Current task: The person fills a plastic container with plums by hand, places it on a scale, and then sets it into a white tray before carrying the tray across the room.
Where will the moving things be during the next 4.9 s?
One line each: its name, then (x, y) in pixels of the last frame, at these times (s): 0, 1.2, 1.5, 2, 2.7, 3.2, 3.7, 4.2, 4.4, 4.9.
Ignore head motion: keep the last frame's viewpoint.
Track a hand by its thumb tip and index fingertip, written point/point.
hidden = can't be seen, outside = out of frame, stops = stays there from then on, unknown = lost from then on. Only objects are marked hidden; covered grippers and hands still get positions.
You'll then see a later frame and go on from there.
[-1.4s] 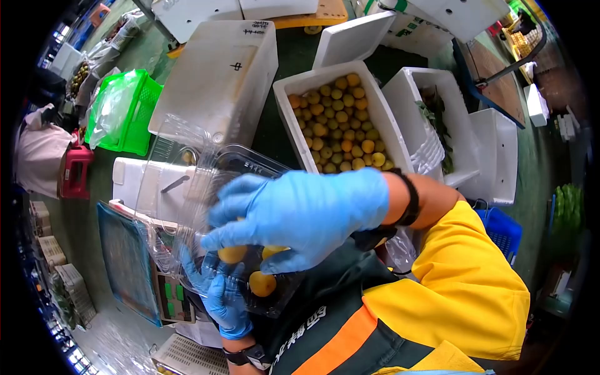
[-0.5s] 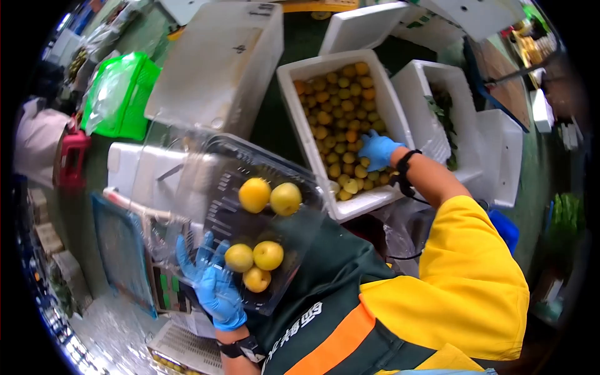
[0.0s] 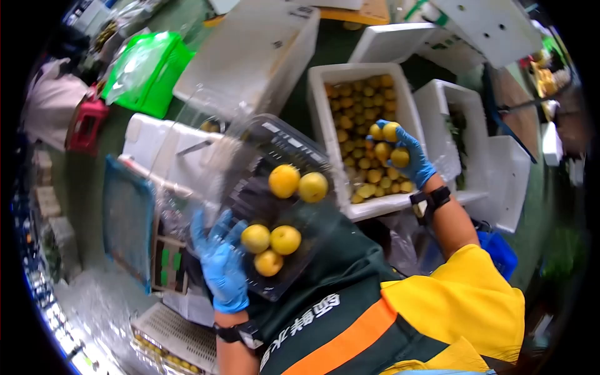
clear plastic clamshell container: (262, 202) (273, 216) (272, 215) (263, 217) (272, 216) (270, 216) (275, 217) (265, 214) (265, 215) (273, 214)
handful of yellow plums: hidden hidden hidden hidden (368, 165) (375, 183) (279, 222) stops
left hand: (229, 247)/(199, 211) (215, 255)/(229, 230) (220, 253)/(227, 226) (214, 253)/(222, 228) (217, 255)/(215, 227) (217, 257)/(215, 227) (216, 257)/(226, 231) (217, 254)/(220, 228) (217, 254)/(225, 231) (218, 257)/(227, 229)
right hand: (399, 127)/(379, 123) (361, 193)/(355, 168) (354, 189)/(347, 163) (344, 182)/(347, 167) (364, 158)/(362, 160) (399, 159)/(331, 166) (362, 178)/(357, 164) (366, 190)/(356, 180) (363, 191)/(353, 182) (426, 144)/(390, 153)

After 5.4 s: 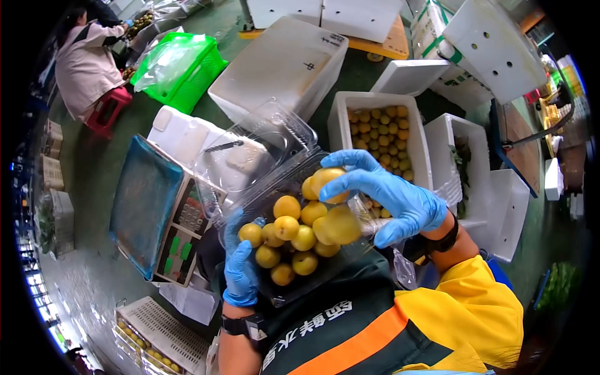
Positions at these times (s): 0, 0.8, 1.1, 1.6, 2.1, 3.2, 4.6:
clear plastic clamshell container: (286, 208) (286, 208) (286, 211) (296, 217) (295, 216) (290, 213) (296, 218)
orange-yellow plum: (330, 184) (352, 191) (346, 204) (318, 204) (320, 204) (333, 199) (320, 205)
yellow plum: (341, 225) (268, 278) stops
left hand: (248, 243)/(242, 214) (246, 241)/(249, 218) (247, 240)/(258, 221) (237, 243)/(258, 226) (241, 242)/(258, 223) (250, 243)/(244, 213) (236, 241)/(242, 218)
right hand: (373, 254)/(330, 193) (346, 214)/(351, 167) (340, 226)/(345, 184) (410, 149)/(410, 138) (405, 200)/(394, 192) (448, 148)/(387, 173) (401, 210)/(393, 198)

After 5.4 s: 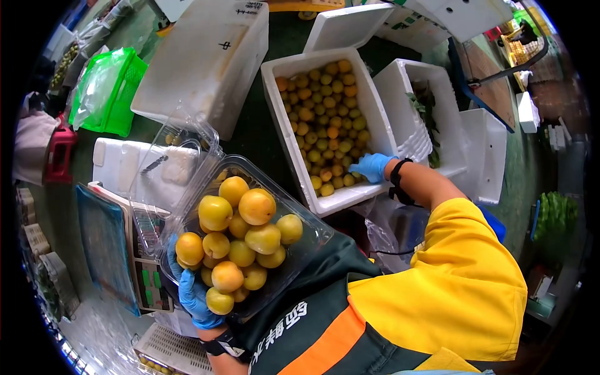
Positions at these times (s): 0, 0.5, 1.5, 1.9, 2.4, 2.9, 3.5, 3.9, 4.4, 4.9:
clear plastic clamshell container: (234, 228) (233, 228) (234, 227) (229, 226) (215, 233) (213, 236) (212, 237) (231, 235) stops
orange-yellow plum: (257, 206) (258, 204) (259, 204) (260, 203) (253, 209) (251, 209) (253, 208) (254, 207) (247, 215) (249, 213)
handful of three yellow-green plums: hidden hidden (353, 167) (337, 171) (260, 234) (246, 213) (228, 250) hidden hidden hidden
left hand: (184, 274)/(189, 241) (183, 275)/(187, 242) (183, 272)/(189, 243) (187, 272)/(184, 243) (187, 276)/(175, 242) (187, 278)/(177, 243) (173, 278)/(191, 245) (178, 276)/(184, 246) (177, 275)/(182, 250) (175, 274)/(183, 252)
right hand: (368, 175)/(351, 169) (367, 177)/(352, 166) (350, 166)/(344, 151) (353, 150)/(310, 137) (249, 245)/(235, 157) (220, 190)/(203, 170) (239, 253)/(197, 233) (277, 167)/(241, 131) (333, 179)/(322, 170) (324, 175)/(317, 158)

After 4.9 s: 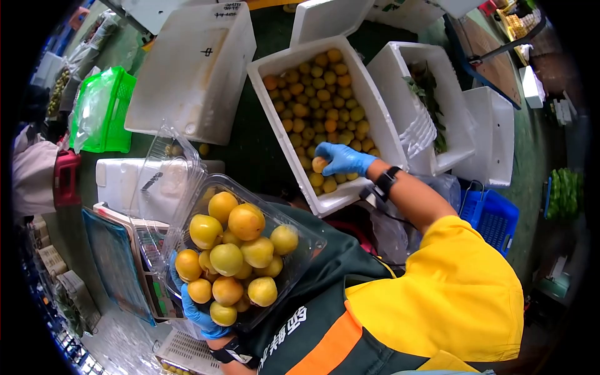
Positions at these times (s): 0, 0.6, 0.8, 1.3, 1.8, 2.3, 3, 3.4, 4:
clear plastic clamshell container: (228, 242) (227, 240) (227, 238) (224, 241) (226, 241) (229, 239) (223, 229) (226, 226) (217, 236)
orange-yellow plum: (246, 221) (245, 221) (244, 220) (241, 222) (243, 221) (247, 219) (246, 220) (247, 217) (234, 230)
yellow plum: (223, 312) (224, 314) (224, 313) (221, 313) (222, 312) (223, 313) (220, 316) (222, 314) (215, 328)
bruised orange plum: (320, 165) (329, 208) (340, 216) (440, 96) (440, 96) hidden hidden hidden hidden
yellow plum: hidden hidden hidden hidden (319, 170) (342, 185) (247, 202) (251, 263) (250, 273)
golden plum: hidden hidden hidden hidden (329, 184) (350, 223) (240, 290) (289, 256) (270, 272)
right hand: (323, 173)/(314, 155) (335, 229)/(320, 194) (353, 241)/(337, 193) (410, 94)/(399, 86) (320, 183)/(312, 167) (350, 219)/(318, 183) (240, 276)/(196, 187) (260, 321)/(199, 258) (248, 282)/(228, 226)

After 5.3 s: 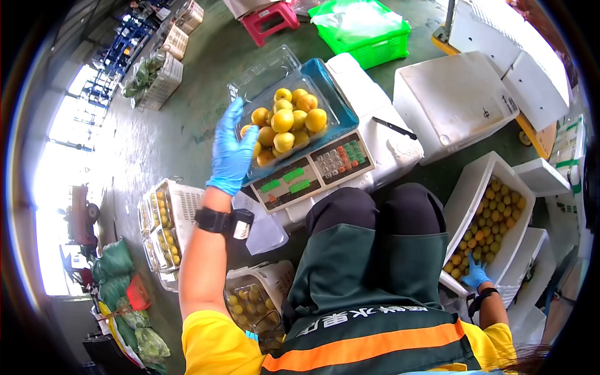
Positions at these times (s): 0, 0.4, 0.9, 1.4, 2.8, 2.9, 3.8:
clear plastic clamshell container: (281, 117) (284, 114) (284, 114) (285, 118) (229, 256) (251, 285) hidden
left hand: (252, 129)/(240, 103) (288, 140)/(288, 111) (447, 246)/(464, 192) (217, 92)/(231, 98) (208, 304)/(220, 285) (231, 329)/(242, 315) (256, 296)/(264, 282)
right hand: (464, 279)/(470, 255) (468, 268)/(470, 255) (464, 210)/(457, 176) (481, 204)/(479, 189) (194, 298)/(203, 291) (232, 295)/(239, 286) (535, 248)/(534, 248)

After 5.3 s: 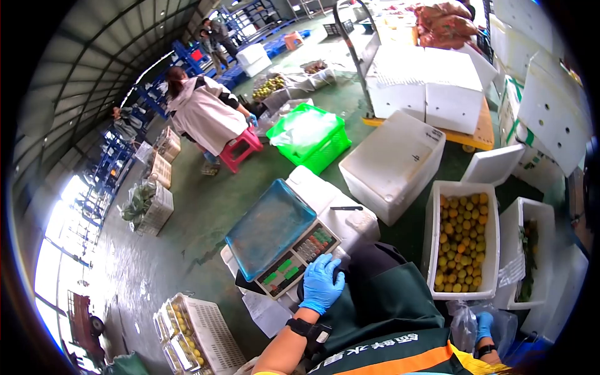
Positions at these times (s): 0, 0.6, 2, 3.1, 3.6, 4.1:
clear plastic clamshell container: hidden hidden (380, 241) (387, 246) (394, 243) (396, 243)
yellow plum with brown scar: hidden hidden hidden (467, 223) (422, 233) (426, 233)
yellow plum: hidden hidden hidden (460, 234) (429, 243) (418, 241)
left hand: (341, 274)/(337, 260) (340, 274)/(336, 262) (363, 261)/(345, 233) (361, 255)/(349, 236) (374, 257)/(361, 235) (373, 258)/(360, 235)
right hand: (468, 320)/(470, 319) (500, 307)/(498, 306) (454, 227)/(456, 211) (474, 220)/(461, 222) (427, 234)/(411, 238) (440, 234)/(408, 235)

